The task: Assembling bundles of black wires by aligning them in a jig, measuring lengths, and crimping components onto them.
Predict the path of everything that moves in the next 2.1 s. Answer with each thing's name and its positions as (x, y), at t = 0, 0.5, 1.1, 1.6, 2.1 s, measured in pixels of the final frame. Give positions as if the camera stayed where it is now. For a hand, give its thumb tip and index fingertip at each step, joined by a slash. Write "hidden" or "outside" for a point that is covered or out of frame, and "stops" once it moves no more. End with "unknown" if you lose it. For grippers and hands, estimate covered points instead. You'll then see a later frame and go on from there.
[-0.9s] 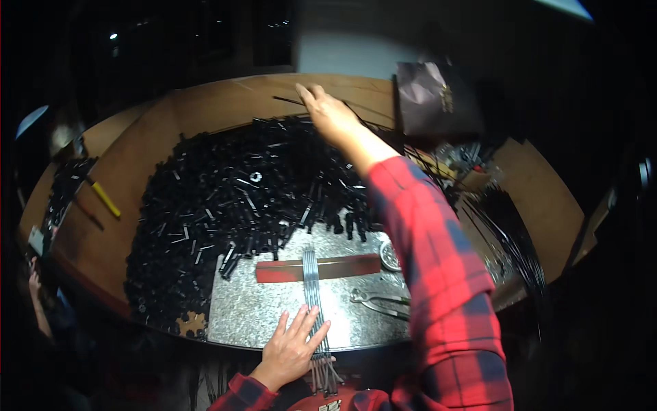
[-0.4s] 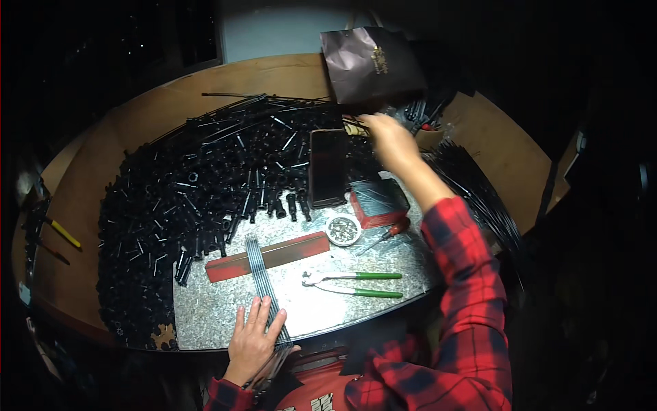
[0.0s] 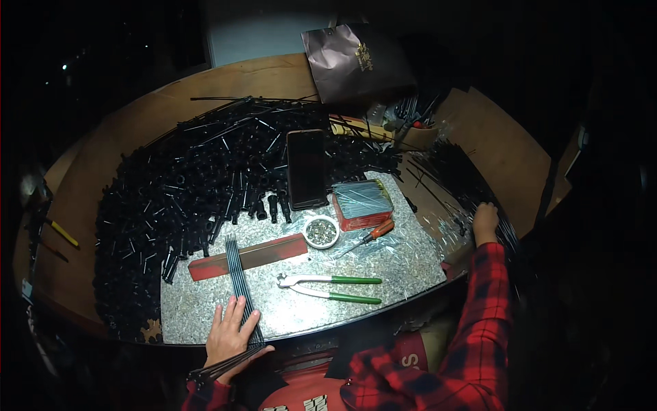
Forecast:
thin black wire rod: (473, 191) (493, 142) (283, 151) (269, 288) (302, 281)
left hand: (271, 350)/(253, 315) (272, 350)/(255, 311) (278, 341)/(261, 305) (277, 345)/(251, 300) (274, 345)/(266, 311)
right hand: (482, 209)/(482, 210) (503, 166)/(504, 162) (298, 210)/(308, 213) (285, 350)/(292, 347) (316, 324)/(313, 317)

